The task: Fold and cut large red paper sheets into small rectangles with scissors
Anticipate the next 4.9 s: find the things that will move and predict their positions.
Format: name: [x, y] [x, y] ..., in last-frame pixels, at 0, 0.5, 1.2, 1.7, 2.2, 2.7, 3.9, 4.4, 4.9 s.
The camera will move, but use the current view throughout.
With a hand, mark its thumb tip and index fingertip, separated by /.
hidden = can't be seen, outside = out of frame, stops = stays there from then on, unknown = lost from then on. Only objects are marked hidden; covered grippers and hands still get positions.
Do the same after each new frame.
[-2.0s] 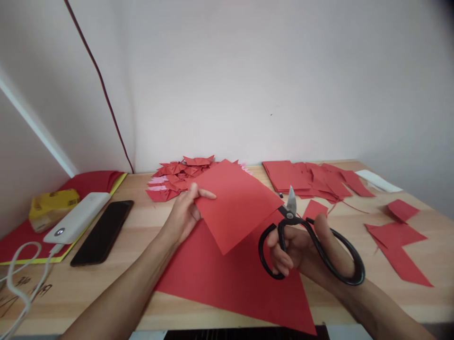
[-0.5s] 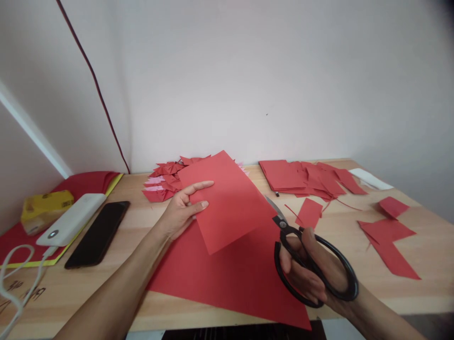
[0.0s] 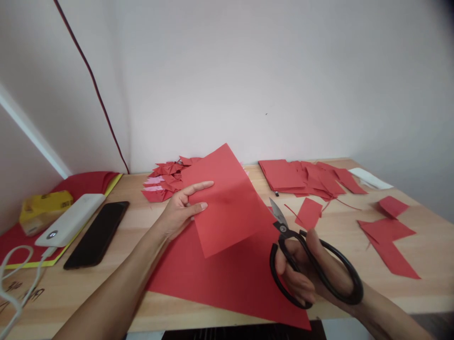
black-handled scissors: [294, 244] [294, 243] [293, 244] [293, 244] [295, 239] [290, 230] [291, 234] [287, 226] [288, 227]
folded red paper sheet: [225, 200] [227, 206] [229, 206] [228, 206] [229, 212] [228, 210] [232, 212] [231, 207] [231, 215]
left hand: [208, 206]/[210, 184] [209, 207]/[212, 184] [211, 208]/[214, 184] [211, 207]/[212, 185] [211, 210]/[214, 187] [211, 210]/[213, 186] [212, 215]/[217, 191] [211, 212]/[214, 188] [212, 214]/[216, 193]
right hand: [306, 228]/[280, 272] [307, 224]/[275, 269] [294, 227]/[272, 267] [299, 229]/[277, 270] [302, 223]/[281, 268] [296, 217]/[269, 257] [294, 218]/[270, 262] [295, 212]/[266, 251] [293, 212]/[268, 253]

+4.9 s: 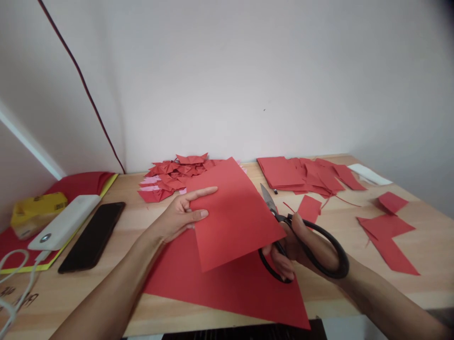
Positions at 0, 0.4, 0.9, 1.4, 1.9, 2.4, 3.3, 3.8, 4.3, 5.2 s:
black-handled scissors: [287, 227] [286, 224] [291, 231] [288, 228] [286, 223] [285, 216] [292, 225] [286, 220] [281, 216] [266, 200]
folded red paper sheet: [229, 214] [230, 212] [230, 213] [229, 210] [229, 209] [235, 215] [230, 209] [231, 210] [228, 203] [209, 180]
left hand: [210, 214]/[214, 192] [211, 214]/[216, 194] [210, 214]/[214, 194] [211, 214]/[213, 190] [211, 213]/[213, 189] [213, 214]/[216, 194] [211, 216]/[214, 191] [210, 215]/[214, 191] [205, 207]/[209, 189] [198, 183]/[195, 171]
right hand: [293, 211]/[267, 254] [293, 211]/[276, 260] [291, 217]/[273, 258] [298, 214]/[267, 254] [294, 211]/[269, 256] [288, 202]/[273, 250] [302, 212]/[272, 255] [293, 207]/[282, 263] [283, 210]/[268, 252] [275, 204]/[250, 223]

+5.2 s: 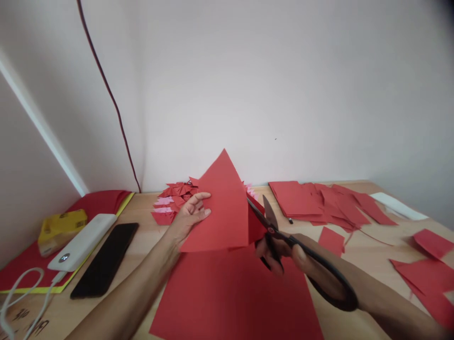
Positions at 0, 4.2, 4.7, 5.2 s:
black-handled scissors: [285, 241] hidden hidden [297, 274]
folded red paper sheet: [223, 208] [256, 264] [254, 264] [251, 266]
left hand: [212, 212]/[208, 198] [221, 245]/[224, 238] [221, 245]/[224, 236] [223, 250]/[227, 240]

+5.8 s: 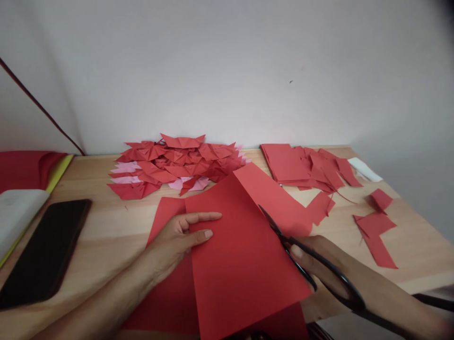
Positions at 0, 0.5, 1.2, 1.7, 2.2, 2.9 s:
black-handled scissors: [299, 248] [298, 246] [300, 247] [302, 244] [314, 261] [324, 264]
folded red paper sheet: [248, 246] [247, 245] [249, 246] [251, 238] [247, 247] [252, 255]
left hand: [215, 232]/[219, 217] [213, 228]/[216, 214] [211, 227]/[215, 214] [212, 230]/[218, 220] [204, 206]/[198, 176] [252, 183]/[257, 177]
right hand: [294, 259]/[285, 261] [300, 265]/[299, 272] [293, 251]/[311, 272] [290, 248]/[312, 271] [305, 272]/[331, 294] [311, 277]/[340, 300]

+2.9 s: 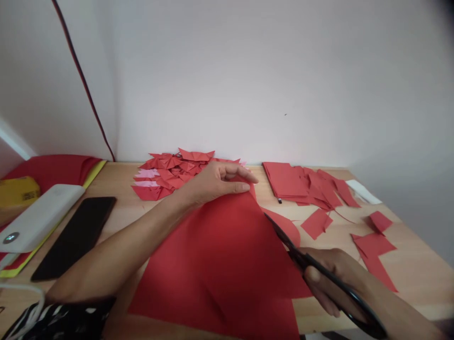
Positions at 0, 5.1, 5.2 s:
black-handled scissors: [311, 263] hidden [294, 248]
folded red paper sheet: [248, 247] [241, 255] [239, 255]
left hand: [251, 189]/[256, 185] [248, 209]/[261, 196] [249, 211]/[261, 197]

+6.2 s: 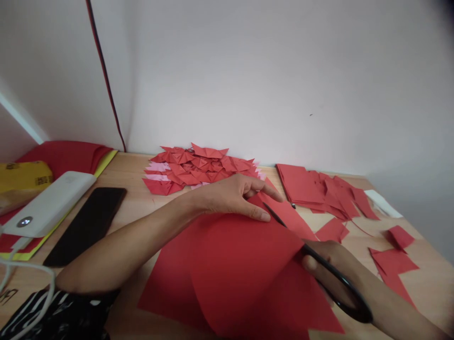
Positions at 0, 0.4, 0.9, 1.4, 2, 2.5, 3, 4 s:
black-handled scissors: [312, 254] [311, 259] [309, 257] [305, 253] [307, 255] [303, 252] [294, 242] [281, 228]
folded red paper sheet: [251, 254] [248, 257] [248, 257] [248, 257] [247, 259] [245, 258] [247, 264] [247, 259]
left hand: [273, 221]/[286, 203] [273, 226]/[285, 207] [274, 230]/[290, 210] [274, 228]/[290, 208] [276, 234]/[289, 212] [276, 235]/[288, 211] [260, 217]/[267, 213] [273, 203]/[265, 210]
right hand: [296, 257]/[321, 289] [308, 256]/[306, 281] [294, 264]/[309, 278] [292, 257]/[308, 280] [290, 258]/[311, 278] [290, 254]/[312, 278] unknown

